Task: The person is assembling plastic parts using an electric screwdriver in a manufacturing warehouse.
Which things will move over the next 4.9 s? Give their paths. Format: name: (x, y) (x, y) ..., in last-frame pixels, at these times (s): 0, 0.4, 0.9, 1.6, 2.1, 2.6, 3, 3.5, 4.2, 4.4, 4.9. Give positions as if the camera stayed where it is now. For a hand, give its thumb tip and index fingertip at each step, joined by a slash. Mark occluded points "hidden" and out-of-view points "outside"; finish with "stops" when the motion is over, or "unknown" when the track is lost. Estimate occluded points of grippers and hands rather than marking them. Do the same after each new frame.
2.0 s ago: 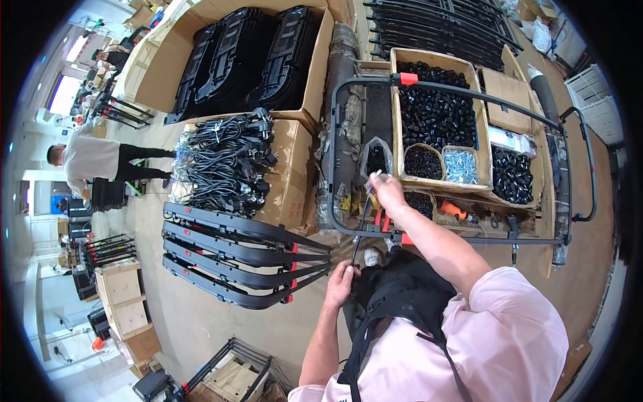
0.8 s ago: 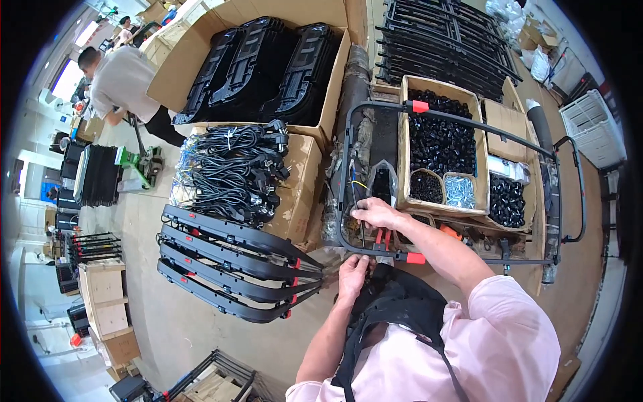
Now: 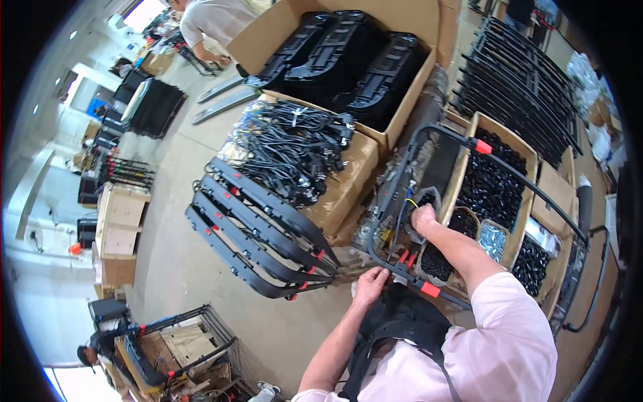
black power cord: (395, 239) (395, 239) (396, 238) (397, 243) (396, 248) (397, 243) (386, 246) (386, 253) (386, 262) stops
small black cord clip: hidden hidden (421, 198) (430, 281) (394, 277) (387, 268) hidden hidden (382, 272) stops
right hand: (416, 220)/(417, 222) (415, 216)/(417, 217) (427, 206)/(429, 202) (431, 282)/(430, 280) (397, 279)/(392, 280) (389, 267)/(386, 268) (378, 274)/(378, 264) (387, 270)/(385, 265) (385, 275)/(380, 269) stops

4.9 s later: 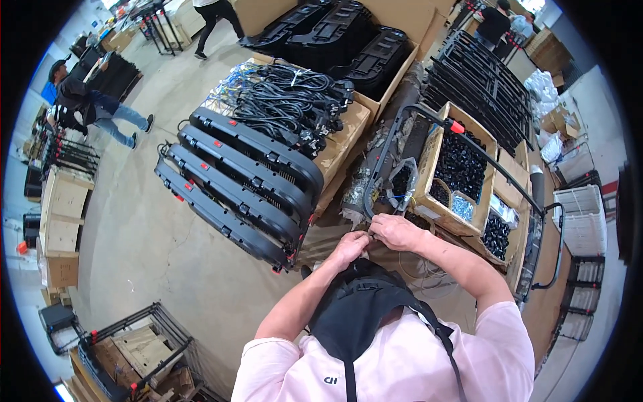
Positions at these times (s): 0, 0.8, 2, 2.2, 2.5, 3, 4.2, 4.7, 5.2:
black power cord: (376, 223) (389, 224) (392, 225) (393, 226) (391, 225) (402, 217) (388, 217) (392, 216) (399, 212)
red-handled pliers: hidden (383, 230) (376, 260) (378, 260) (383, 262) (382, 258) (375, 251) (378, 258) (388, 235)
left hand: (369, 240)/(370, 245) (363, 242)/(367, 244) (357, 234)/(359, 239) (357, 234)/(360, 238) (357, 233)/(360, 236) (386, 202)/(375, 198) (391, 205)/(379, 203) (391, 206)/(378, 206) (388, 209)/(376, 210)
right hand: (376, 237)/(376, 233) (373, 227)/(390, 226) (364, 275)/(376, 254) (365, 276)/(377, 251) (367, 280)/(382, 249) (366, 275)/(382, 243) (361, 264)/(383, 239) (363, 277)/(364, 268) (371, 239)/(370, 242)

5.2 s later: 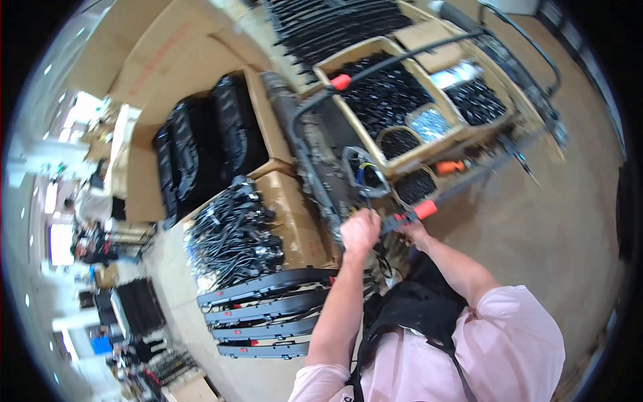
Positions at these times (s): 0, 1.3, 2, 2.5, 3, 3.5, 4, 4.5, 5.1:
black power cord: (374, 221) (363, 203) hidden hidden hidden hidden hidden hidden hidden
black vented plastic cover: (239, 123) (214, 126) (338, 171) (329, 168) stops
orange power screwdriver: (451, 167) (451, 167) (451, 167) (451, 167) (451, 167) (447, 172) (462, 167) (492, 194) (478, 133)
handful of small black screws: hidden hidden hidden hidden hidden (411, 196) (411, 190) (420, 183) (408, 176)
left hand: (373, 211)/(368, 220) (226, 173)/(226, 179) (364, 235)/(339, 229) (370, 200)/(365, 195) (416, 202)/(423, 191) (412, 197)/(413, 192) (419, 180)/(420, 188) (424, 168)/(427, 177) (396, 161)/(403, 163)
right hand: (395, 228)/(398, 230) (393, 177)/(388, 170) (361, 189)/(364, 179) (419, 161)/(414, 161) (484, 204)/(480, 210) (433, 175)/(429, 179) (458, 165)/(458, 168) (480, 201)/(478, 195) (463, 150)/(454, 127)

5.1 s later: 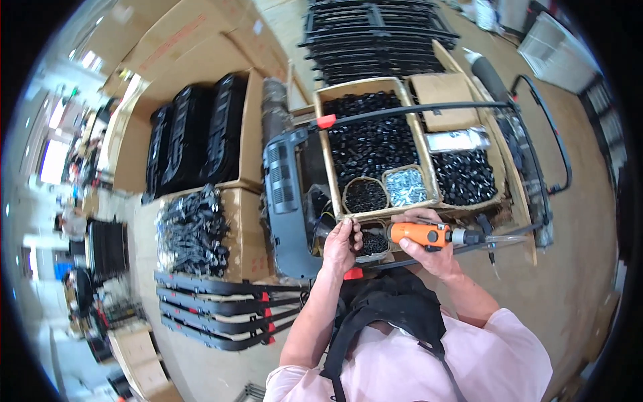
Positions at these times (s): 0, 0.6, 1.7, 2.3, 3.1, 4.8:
orange power screwdriver: (424, 234) (366, 217) (278, 184) (271, 195) (290, 199) (353, 274)
handful of small black screws: (354, 236) (327, 238) hidden hidden hidden hidden
left hand: (348, 219)/(355, 222) (317, 225)/(326, 222) (284, 221)/(281, 217) (278, 225)/(280, 221) (305, 242)/(312, 237) (335, 280)/(345, 280)
right hand: (402, 244)/(407, 216) (349, 228)/(350, 201) (261, 201)/(261, 180) (260, 210)/(255, 194) (272, 216)/(268, 193) (340, 287)/(333, 265)

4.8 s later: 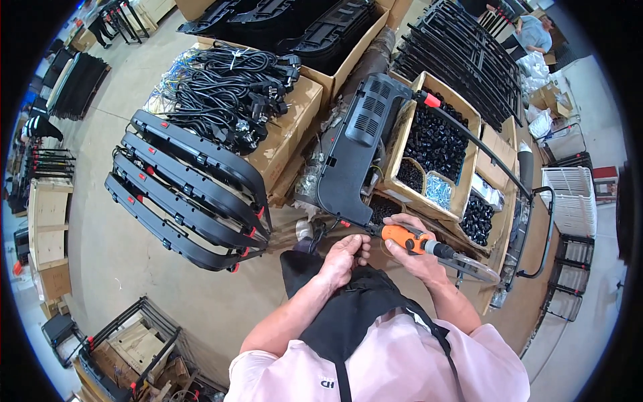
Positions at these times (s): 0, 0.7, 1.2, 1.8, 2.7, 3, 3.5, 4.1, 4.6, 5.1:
orange power screwdriver: (407, 238) (399, 233) (393, 238) (408, 239) (380, 226) (367, 228) (365, 223) (389, 206) (382, 192) (362, 177)
handful of small black screws: hidden hidden hidden (348, 241) (350, 238) (347, 234) (343, 227) (338, 218) (338, 207) (339, 210)
left hand: (357, 234)/(367, 239) (362, 210)/(362, 208) (349, 223)/(355, 229) (342, 222)/(353, 226) (342, 222)/(354, 223) (345, 228)/(356, 230) (345, 228)/(352, 227) (328, 199)/(338, 203) (330, 186)/(341, 189) (333, 193)/(347, 193)
right hand: (390, 244)/(395, 219) (382, 242)/(383, 217) (379, 246)/(376, 223) (387, 248)/(389, 219) (361, 234)/(362, 208) (350, 234)/(347, 213) (349, 232)/(346, 211) (367, 215)/(371, 184) (361, 201)/(365, 172) (344, 186)/(346, 159)

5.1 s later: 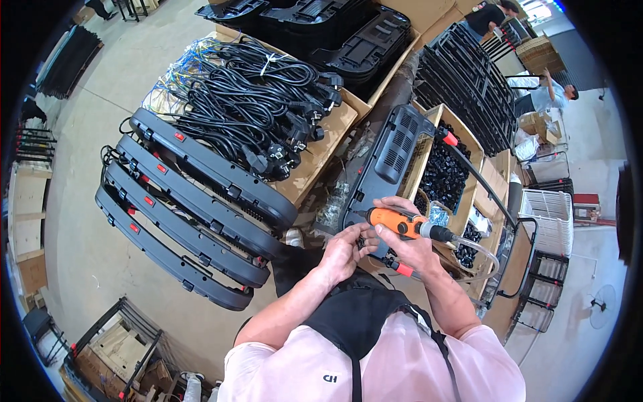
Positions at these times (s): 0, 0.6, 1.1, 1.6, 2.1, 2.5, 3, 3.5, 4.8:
orange power screwdriver: (399, 223) (382, 209) (381, 210) (382, 210) (382, 208) (381, 210) (384, 212) (464, 207) (469, 133)
handful of small black screws: (360, 242) hidden hidden hidden hidden hidden hidden (394, 199) (420, 185)
left hand: (356, 226)/(368, 226) (357, 232)/(367, 236) (345, 229)/(358, 231) (338, 226)/(349, 225) (338, 226)/(349, 227) (335, 223)/(346, 222) (330, 216)/(340, 215) (391, 178)/(400, 182) (420, 169)/(425, 175)
right hand: (380, 230)/(385, 203) (365, 219)/(365, 193) (365, 221)/(362, 194) (364, 223)/(361, 200) (364, 222)/(362, 199) (365, 222)/(362, 199) (368, 223)/(367, 198) (448, 209)/(456, 184) (459, 133)/(461, 119)

